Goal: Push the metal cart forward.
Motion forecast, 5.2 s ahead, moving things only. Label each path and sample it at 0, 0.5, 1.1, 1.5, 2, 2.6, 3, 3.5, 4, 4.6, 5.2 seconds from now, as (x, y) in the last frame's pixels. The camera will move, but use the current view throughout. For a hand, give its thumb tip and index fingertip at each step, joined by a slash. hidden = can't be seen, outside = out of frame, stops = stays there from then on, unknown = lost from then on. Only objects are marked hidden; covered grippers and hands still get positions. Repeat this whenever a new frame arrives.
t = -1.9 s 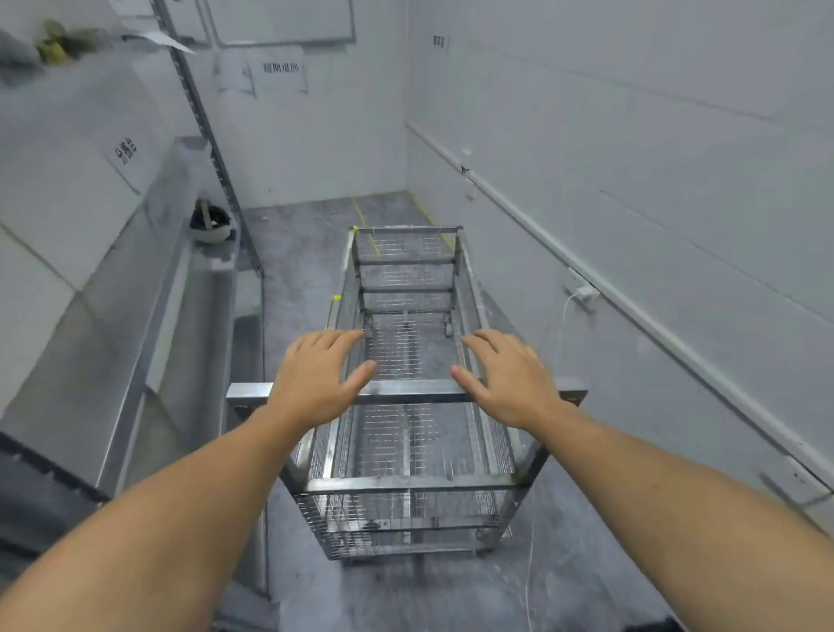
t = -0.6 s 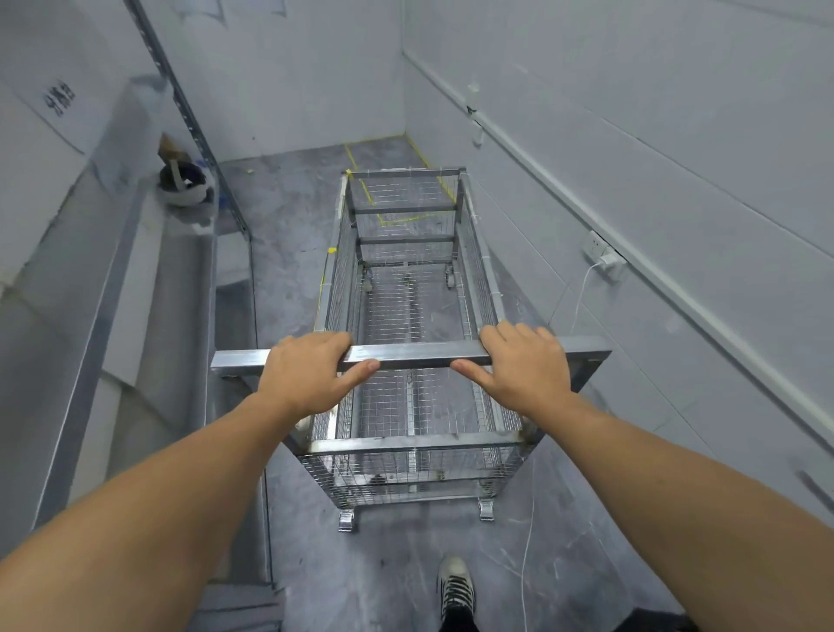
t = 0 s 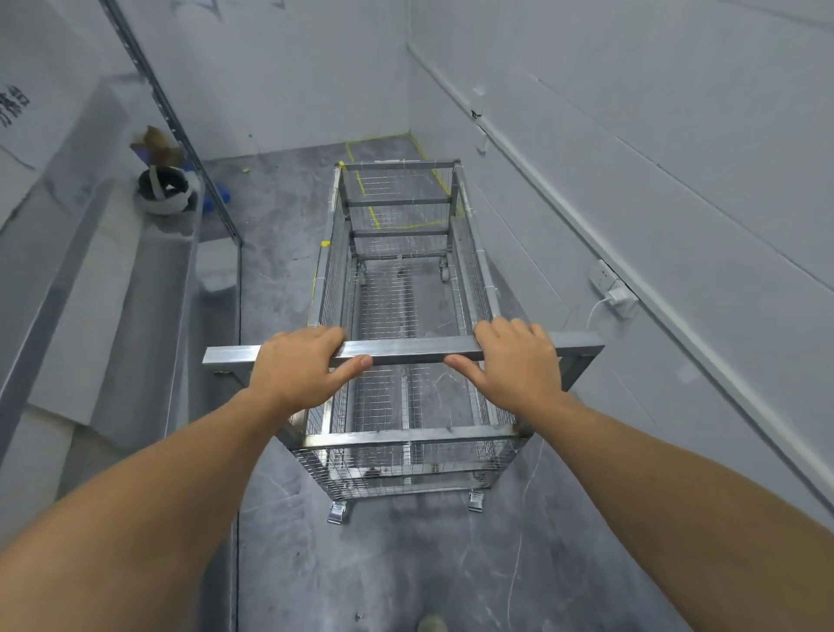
metal wire cage cart: (404, 339) (403, 249) (395, 159) (405, 125) (391, 98) (370, 62) (375, 51) (379, 36) (371, 25) stops
left hand: (370, 353)/(331, 357) (371, 257)/(341, 264) (367, 168)/(344, 174) (370, 132)/(348, 140) (365, 100)/(348, 109) (354, 70)/(340, 75) (357, 57)/(345, 64) (365, 40)/(352, 48) (362, 28)/(349, 33) stops
right hand: (448, 353)/(484, 343) (436, 260)/(468, 261) (418, 172)/(443, 177) (415, 137)/(437, 143) (405, 104)/(424, 109) (390, 72)/(409, 80) (390, 58)/(407, 65) (395, 42)/(409, 50) (389, 29)/(402, 37) stops

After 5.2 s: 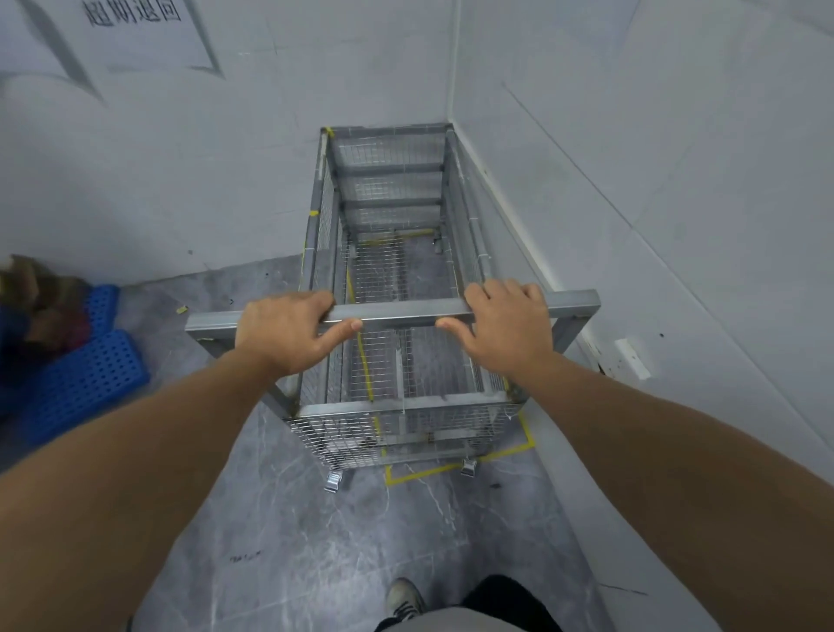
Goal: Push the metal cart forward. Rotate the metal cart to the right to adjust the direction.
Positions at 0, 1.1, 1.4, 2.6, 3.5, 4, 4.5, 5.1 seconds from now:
metal wire cage cart: (396, 302) (386, 301) (386, 300) (333, 313) (317, 306) (322, 307) stops
left hand: (358, 320)/(319, 322) (345, 321)/(307, 323) (346, 321)/(307, 326) (274, 330)/(262, 319) (260, 330)/(241, 322) stops
right hand: (442, 316)/(478, 304) (432, 319)/(470, 312) (431, 318)/(468, 312) (354, 327)/(395, 319) (294, 327)/(332, 314) stops

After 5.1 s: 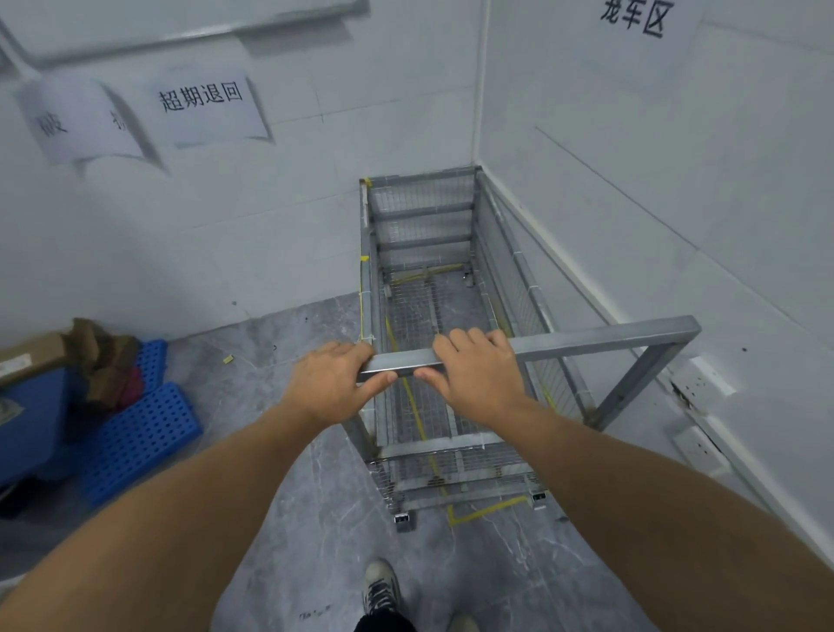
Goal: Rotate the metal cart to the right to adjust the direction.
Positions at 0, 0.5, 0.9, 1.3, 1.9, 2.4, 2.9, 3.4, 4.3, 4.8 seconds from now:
metal wire cage cart: (448, 347) (408, 332) (380, 315) (369, 309) (373, 298) (380, 306) (394, 308) (417, 299) (505, 296) (502, 311)
left hand: (392, 373)/(368, 369) (382, 375)/(387, 360) (374, 369)/(395, 352) (364, 370)/(387, 352) (368, 364)/(391, 351) (379, 366)/(400, 352) (393, 378)/(415, 348) (437, 369)/(456, 342) (518, 341)/(528, 314) (528, 336)/(532, 314)
right hand: (421, 365)/(450, 353) (418, 363)/(447, 352) (427, 351)/(456, 340) (448, 348)/(502, 344) (460, 341)/(528, 347) (474, 339)/(538, 342) (497, 334)/(566, 344) (534, 323)/(601, 330) (598, 290)/(659, 293) (608, 294)/(647, 281)

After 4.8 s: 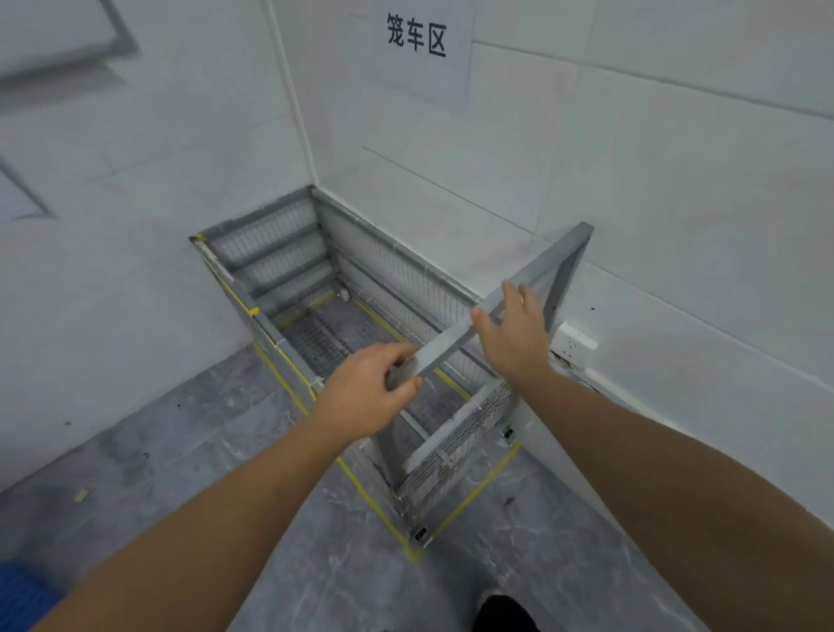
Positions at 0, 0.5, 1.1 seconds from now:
metal wire cage cart: (386, 354) (452, 335) (461, 306)
left hand: (419, 376)/(415, 349) (480, 335)/(445, 338) (467, 331)/(433, 341)
right hand: (477, 306)/(505, 283) (496, 299)/(494, 298) (500, 297)/(499, 278)

